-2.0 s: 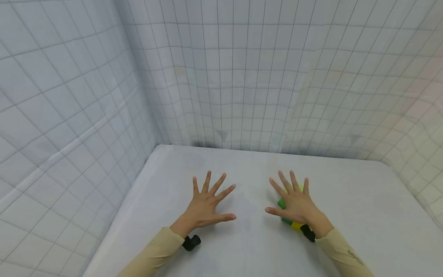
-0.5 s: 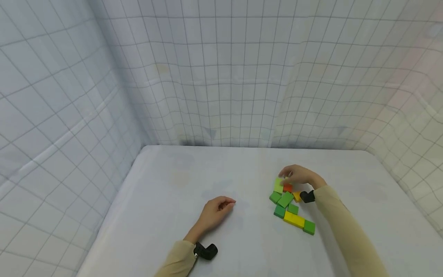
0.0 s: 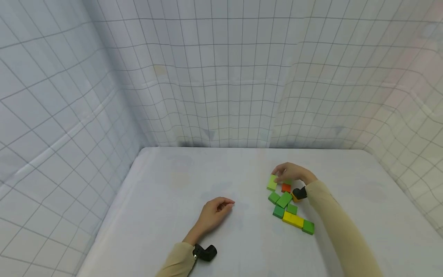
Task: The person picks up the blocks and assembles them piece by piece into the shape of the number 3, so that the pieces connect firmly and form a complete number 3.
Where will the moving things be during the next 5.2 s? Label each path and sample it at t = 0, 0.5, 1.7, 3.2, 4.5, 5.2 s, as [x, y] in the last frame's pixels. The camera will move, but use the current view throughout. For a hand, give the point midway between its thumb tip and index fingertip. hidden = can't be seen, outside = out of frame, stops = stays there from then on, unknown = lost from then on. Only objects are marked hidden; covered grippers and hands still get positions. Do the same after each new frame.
long lime green block: [273, 182] [266, 183] [248, 193] [243, 199] stops
green square block: [273, 198] [273, 198] [273, 198] hidden [273, 197] [265, 194]
left hand: [226, 204] [226, 203] [227, 193] stops
right hand: [266, 179] [257, 178] [245, 189] [239, 196] [266, 196] [258, 194]

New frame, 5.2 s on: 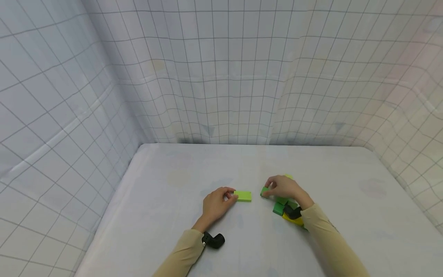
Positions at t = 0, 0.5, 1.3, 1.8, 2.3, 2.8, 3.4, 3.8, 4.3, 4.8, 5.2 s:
green square block: [265, 192] [262, 192] [257, 194] stops
lime green square block: [289, 177] [289, 177] [289, 177] [289, 177] [289, 177] [289, 177] [288, 178] [288, 178] [288, 178] [286, 176] [277, 171]
right hand: [257, 192] [255, 191] [249, 193] [249, 194] [248, 195] [249, 193] [272, 173] [282, 173] [282, 176] [280, 174] [272, 170]

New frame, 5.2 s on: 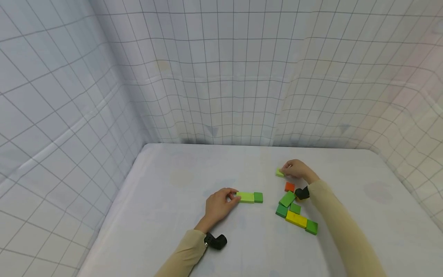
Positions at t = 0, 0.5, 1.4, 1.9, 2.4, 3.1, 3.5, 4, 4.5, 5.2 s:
lime green square block: [280, 172] [269, 176] [261, 187] stops
right hand: [275, 172] [264, 174] [256, 186] [256, 186] [256, 187] [256, 187] [256, 184] [273, 198] [278, 215] [275, 215]

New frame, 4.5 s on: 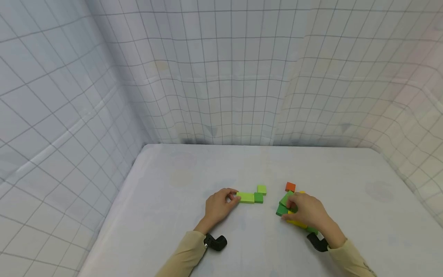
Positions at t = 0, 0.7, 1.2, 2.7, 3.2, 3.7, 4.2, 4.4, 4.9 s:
dark green square block: [282, 210] [279, 211] [272, 214] [263, 208] stops
right hand: [278, 215] [275, 216] [266, 217] [261, 210] [260, 209] [260, 209] [260, 209] [262, 207] [282, 198]

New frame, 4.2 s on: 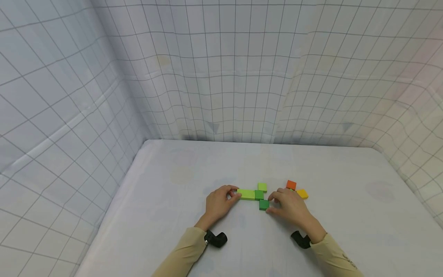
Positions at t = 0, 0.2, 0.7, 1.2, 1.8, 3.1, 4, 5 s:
red-orange square block: [291, 185] [291, 185] [291, 185] [291, 185] [291, 185] [280, 192] [276, 215] [265, 217]
right hand: [261, 207] [262, 205] [283, 196] [278, 199] [281, 201] [275, 192] [271, 216] [262, 218]

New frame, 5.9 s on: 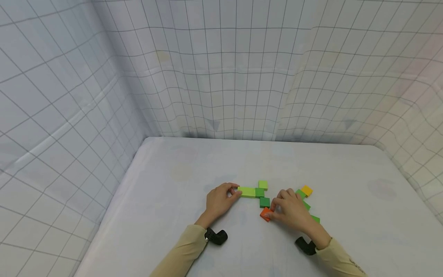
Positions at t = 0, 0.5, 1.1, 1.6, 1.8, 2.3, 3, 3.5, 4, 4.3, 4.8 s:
long yellow block: [295, 214] [295, 214] [295, 214] [298, 214] [299, 214] [295, 224] [292, 234] [269, 243] [253, 234] [250, 225] [251, 220]
right hand: [263, 216] [264, 208] [286, 202] [290, 217] [291, 216] [287, 226] [286, 231] [263, 241] [248, 232] [245, 224] [246, 218]

